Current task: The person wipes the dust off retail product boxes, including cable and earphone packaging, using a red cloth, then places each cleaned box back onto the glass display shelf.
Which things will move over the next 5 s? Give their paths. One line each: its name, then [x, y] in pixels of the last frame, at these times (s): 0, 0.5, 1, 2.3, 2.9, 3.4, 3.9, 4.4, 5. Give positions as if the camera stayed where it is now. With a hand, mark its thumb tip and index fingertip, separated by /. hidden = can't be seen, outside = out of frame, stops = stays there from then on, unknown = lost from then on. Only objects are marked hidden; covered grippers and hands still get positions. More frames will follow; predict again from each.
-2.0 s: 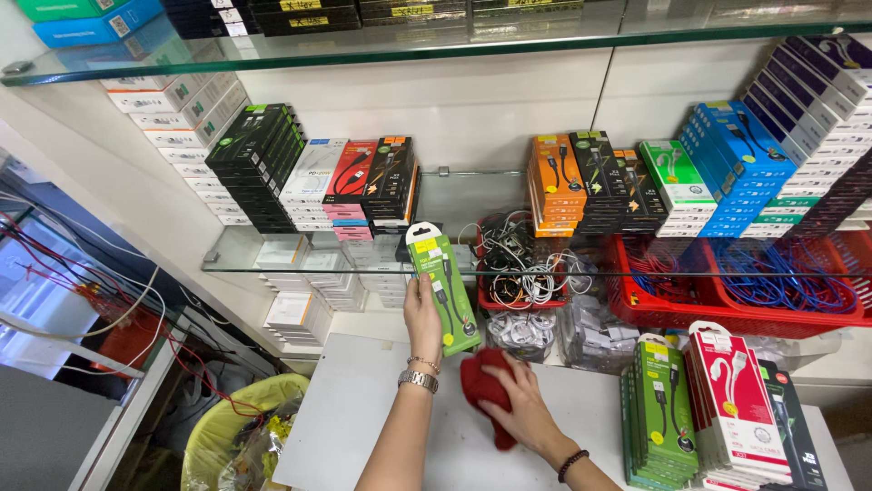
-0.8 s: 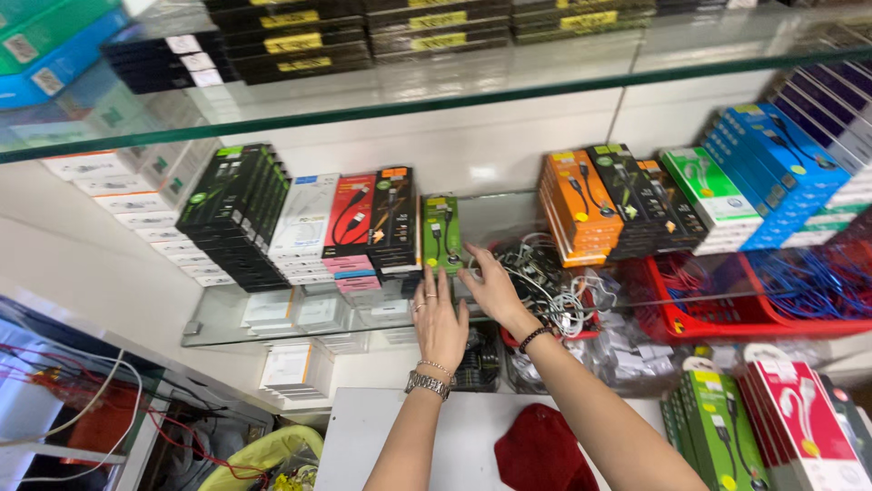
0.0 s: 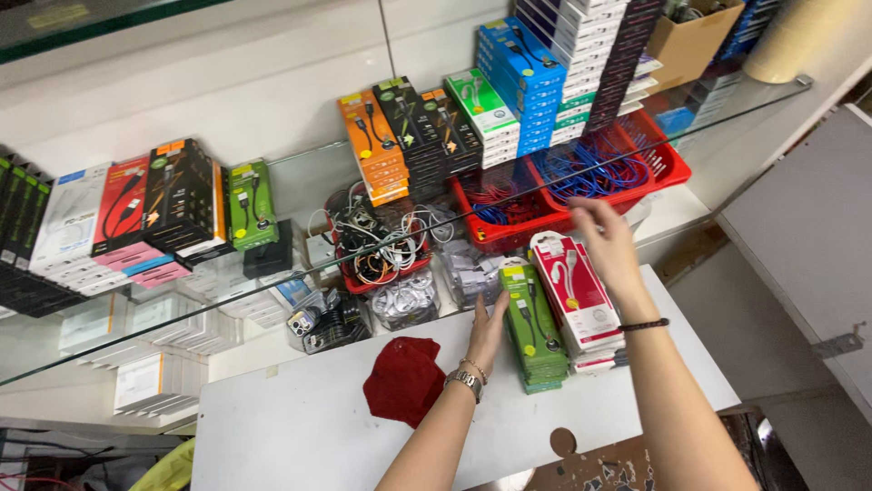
red cloth: [403, 381] [403, 381] [403, 381] [397, 389] [346, 278] [339, 316] [305, 310] [349, 333] [367, 375]
green cable box: [531, 314] [524, 318] [451, 330] [286, 369] [318, 331] [274, 301] [256, 277] [269, 293] [276, 265]
red and white cable box: [575, 289] [567, 297] [485, 303] [467, 301] stops
bunch of stacked green, red and black cable boxes: [572, 334] [572, 332] [497, 336] [486, 327] stops
left hand: [506, 296]/[478, 297] [521, 306]/[511, 306] [449, 323]/[460, 331] [256, 362]/[294, 346] [342, 318]/[329, 306] [285, 283]/[268, 271] [267, 287]/[299, 268] [244, 286]/[273, 271] [277, 257]/[261, 239]
right hand: [578, 214]/[573, 204] [628, 286]/[603, 304] [553, 290]/[530, 309] [386, 383]/[371, 361] [333, 248]/[333, 246] [326, 303]/[333, 275] [308, 348]/[298, 313] [332, 328]/[332, 296] [341, 303]/[342, 279]

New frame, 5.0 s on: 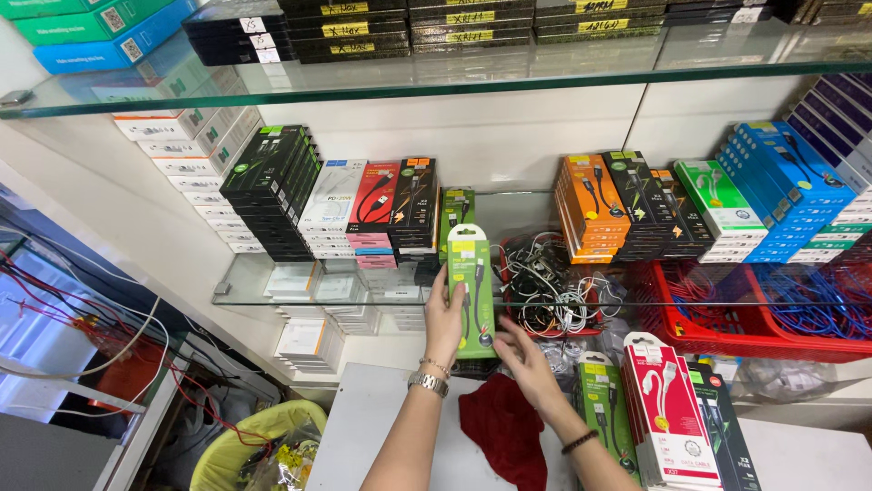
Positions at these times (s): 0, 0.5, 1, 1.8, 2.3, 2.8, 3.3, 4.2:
red cloth: [503, 430] [503, 430] [505, 442] [575, 355] [561, 318] [542, 322] [501, 341] [515, 279]
green cable box: [471, 293] [457, 221] [459, 220] [459, 220] [459, 220] [459, 220] [459, 220] hidden
green cable box: [604, 409] [604, 409] [604, 409] [577, 414] [549, 407] [529, 381] [462, 314] [456, 212]
left hand: [463, 282]/[450, 260] [460, 289]/[456, 256] [472, 325]/[469, 302] [559, 379]/[554, 362] [531, 383]/[527, 370] [514, 358]/[508, 349] [455, 322]/[455, 310] [471, 261]/[470, 224]
right hand: [499, 345]/[501, 321] [468, 248]/[480, 228] [479, 417]/[484, 380] [581, 373]/[588, 330] [550, 327]/[568, 318] [548, 305]/[554, 292] [493, 359]/[508, 324] [524, 267]/[536, 256]

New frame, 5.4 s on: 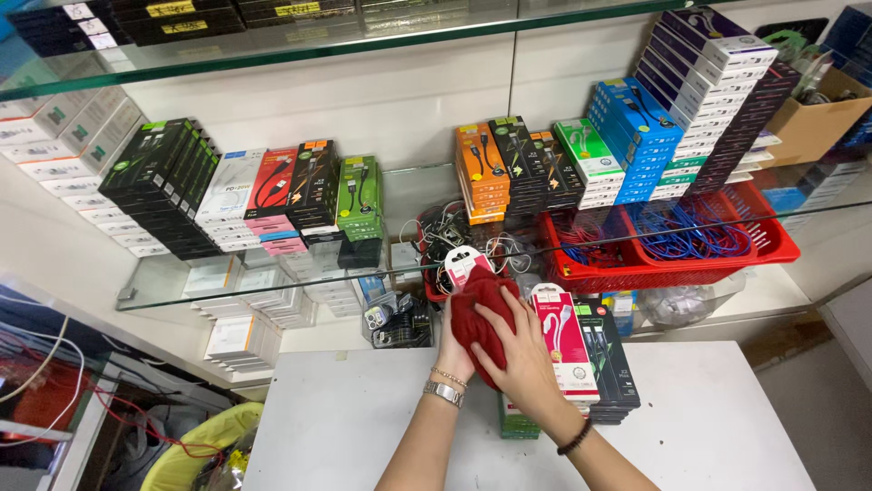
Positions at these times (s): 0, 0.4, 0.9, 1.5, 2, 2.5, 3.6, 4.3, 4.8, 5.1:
red cloth: [481, 314] [493, 263] [470, 273] [390, 317] [434, 378] [440, 395] [440, 395] [456, 325] [597, 282] [498, 307]
red and white cable box: [470, 293] [456, 317] [438, 309] [367, 311] [352, 315] [418, 236] [400, 198] stops
red and white cable box: [561, 340] [561, 340] [561, 340] [561, 340] [561, 340] [561, 340] [561, 340] [561, 340] [546, 336] [502, 305]
left hand: [450, 293]/[484, 285] [463, 302]/[453, 293] [438, 288]/[420, 265] [364, 299]/[390, 282] [304, 303]/[320, 288] [377, 226]/[366, 208] [395, 233]/[380, 200] [405, 304]/[393, 293] [532, 323]/[516, 301] [470, 300]/[495, 290]
right hand: [477, 346]/[482, 305] [486, 258]/[498, 237] [471, 266]/[480, 254] [396, 341]/[398, 304] [430, 380]/[438, 350] [436, 269]/[443, 238] [409, 251]/[415, 222] [471, 345]/[467, 303] [596, 297]/[615, 259] [494, 343]/[504, 297]

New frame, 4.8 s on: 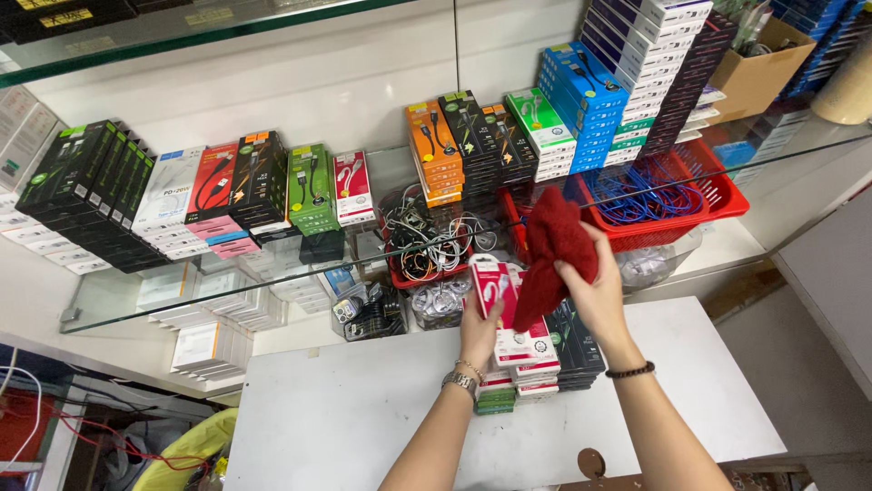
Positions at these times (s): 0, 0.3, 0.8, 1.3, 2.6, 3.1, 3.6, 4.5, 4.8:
red cloth: [555, 252] [459, 287] [439, 265] [406, 264] [392, 384] [397, 408] [420, 293] [420, 262] [397, 261]
red and white cable box: [511, 311] [464, 285] [424, 307] [384, 295] [307, 177] [299, 172] stops
red and white cable box: [493, 374] [493, 374] [493, 374] [493, 374] [493, 374] [493, 374] [493, 374] [422, 326] [396, 309]
left hand: [500, 299]/[484, 279] [436, 282]/[462, 270] [438, 316]/[429, 281] [388, 285]/[388, 273] [322, 241]/[297, 222] [341, 284]/[329, 268] [420, 326]/[421, 316] [409, 299]/[422, 296] [410, 306]/[402, 294]
right hand: [556, 267]/[572, 227] [461, 323]/[467, 277] [435, 256]/[448, 223] [411, 251]/[418, 238] [329, 222]/[325, 191] [386, 400]/[384, 357] [445, 300]/[443, 260] [422, 277]/[434, 247] [409, 262]/[414, 238]

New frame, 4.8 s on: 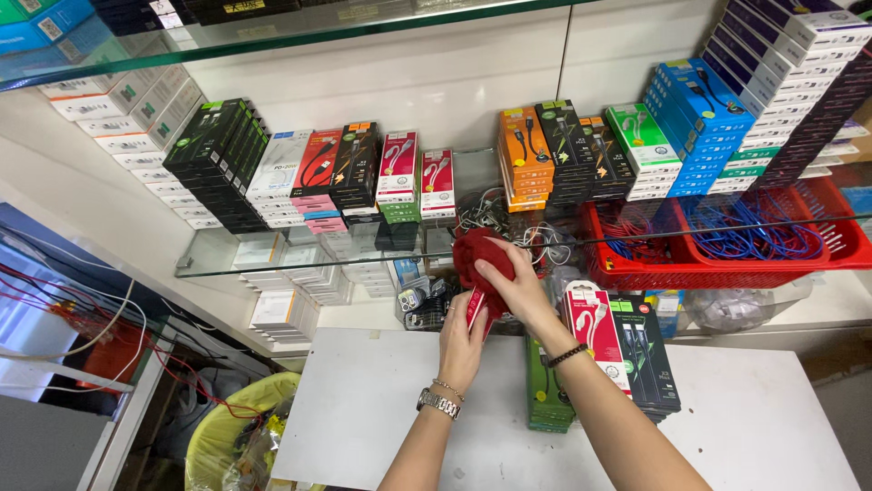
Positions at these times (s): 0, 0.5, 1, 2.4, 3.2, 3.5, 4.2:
red cloth: [481, 263] [464, 252] [427, 273] [447, 366] [447, 366] [468, 397] [646, 272]
red and white cable box: [477, 311] [460, 301] [413, 287] [405, 155] [395, 154] stops
left hand: [484, 310]/[476, 296] [442, 275]/[439, 266] [410, 285]/[418, 269] [388, 182]/[380, 155] [387, 195]/[369, 163] [447, 282]/[444, 264] [595, 323]/[560, 297]
right hand: [487, 266]/[494, 243] [461, 276]/[477, 241] [438, 311]/[440, 280] [413, 186]/[440, 155] [442, 264]/[442, 264] [465, 428]/[454, 382] [655, 260]/[659, 238]

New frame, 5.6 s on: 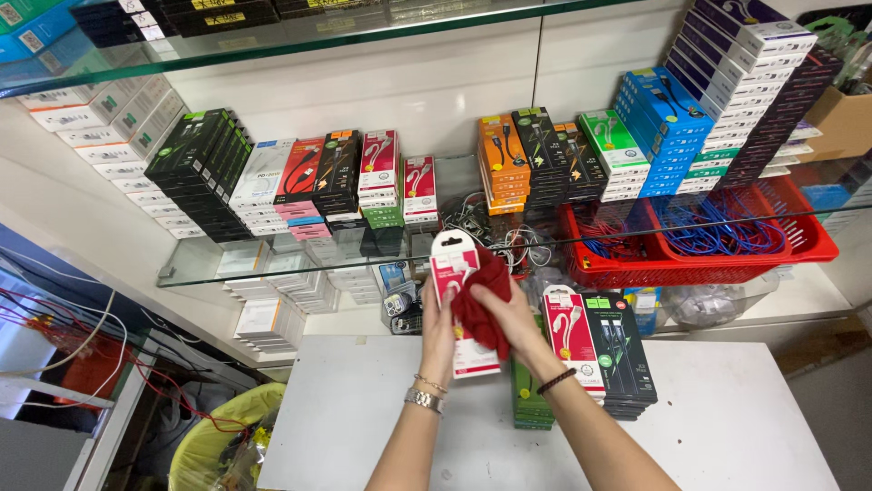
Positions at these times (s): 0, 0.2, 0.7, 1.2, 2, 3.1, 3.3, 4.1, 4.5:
red cloth: [484, 297] [477, 354] [450, 352] [458, 375] [458, 375] [537, 279] [533, 302] [461, 279] [447, 283]
red and white cable box: [463, 304] [433, 303] [390, 312] [417, 255] [419, 184] stops
green cable box: [529, 378] [529, 378] [529, 378] [529, 378] [529, 378] [531, 376] [487, 345] [454, 316] [430, 309]
left hand: [447, 289]/[439, 271] [421, 289]/[417, 272] [374, 300]/[374, 294] [405, 251]/[381, 234] [401, 225]/[393, 187] [540, 362]/[519, 343] [489, 338]/[489, 325] [461, 332]/[455, 308] [427, 298]/[420, 286]
right hand: [477, 290]/[478, 276] [460, 341]/[458, 316] [443, 349]/[445, 325] [451, 305]/[453, 269] [429, 233]/[432, 196] [536, 276]/[549, 254] [528, 307]/[539, 271] [465, 280]/[474, 261] [446, 297]/[457, 272]

